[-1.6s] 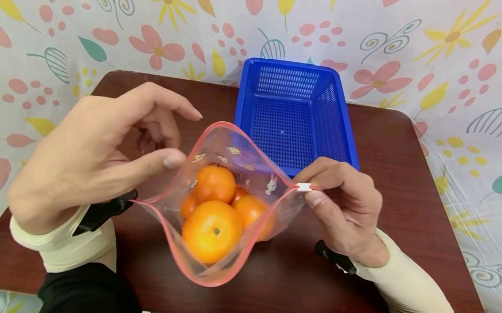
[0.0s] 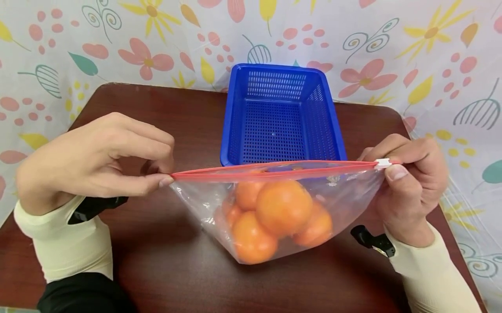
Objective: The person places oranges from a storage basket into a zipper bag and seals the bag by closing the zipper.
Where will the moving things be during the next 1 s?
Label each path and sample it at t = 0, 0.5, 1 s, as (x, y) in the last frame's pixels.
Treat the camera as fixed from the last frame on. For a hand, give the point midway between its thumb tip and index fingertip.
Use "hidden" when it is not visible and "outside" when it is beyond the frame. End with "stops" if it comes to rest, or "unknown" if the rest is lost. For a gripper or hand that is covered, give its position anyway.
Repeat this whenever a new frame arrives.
clear zipper bag of oranges: (273, 209) (286, 209) (288, 211)
left hand: (171, 181) (193, 176) outside
right hand: (396, 166) (395, 171) (396, 177)

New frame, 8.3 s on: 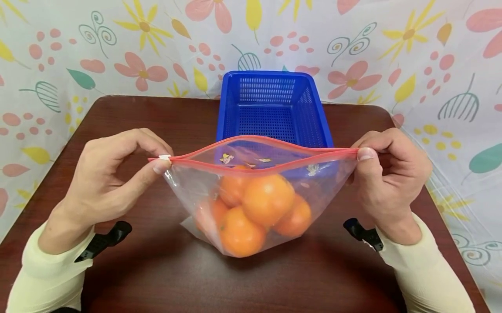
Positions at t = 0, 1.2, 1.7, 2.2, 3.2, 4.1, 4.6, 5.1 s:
clear zipper bag of oranges: (256, 198) (264, 201) (261, 205) (249, 242) (257, 228) (263, 215) (264, 216) (257, 214)
left hand: (175, 163) (190, 175) (191, 180) (192, 183) (191, 191) (183, 183) (181, 185) (172, 183)
right hand: (369, 151) (380, 158) (380, 182) (209, 189) (241, 191) (336, 186) (371, 186) (359, 183)

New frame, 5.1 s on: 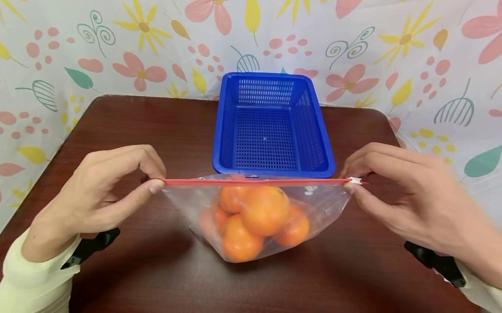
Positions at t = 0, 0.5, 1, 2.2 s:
clear zipper bag of oranges: (255, 216) (223, 201) (185, 179) (163, 139)
left hand: (171, 185) (130, 160) (97, 130) (113, 86)
right hand: (356, 186) (320, 167) (271, 143) (225, 94)

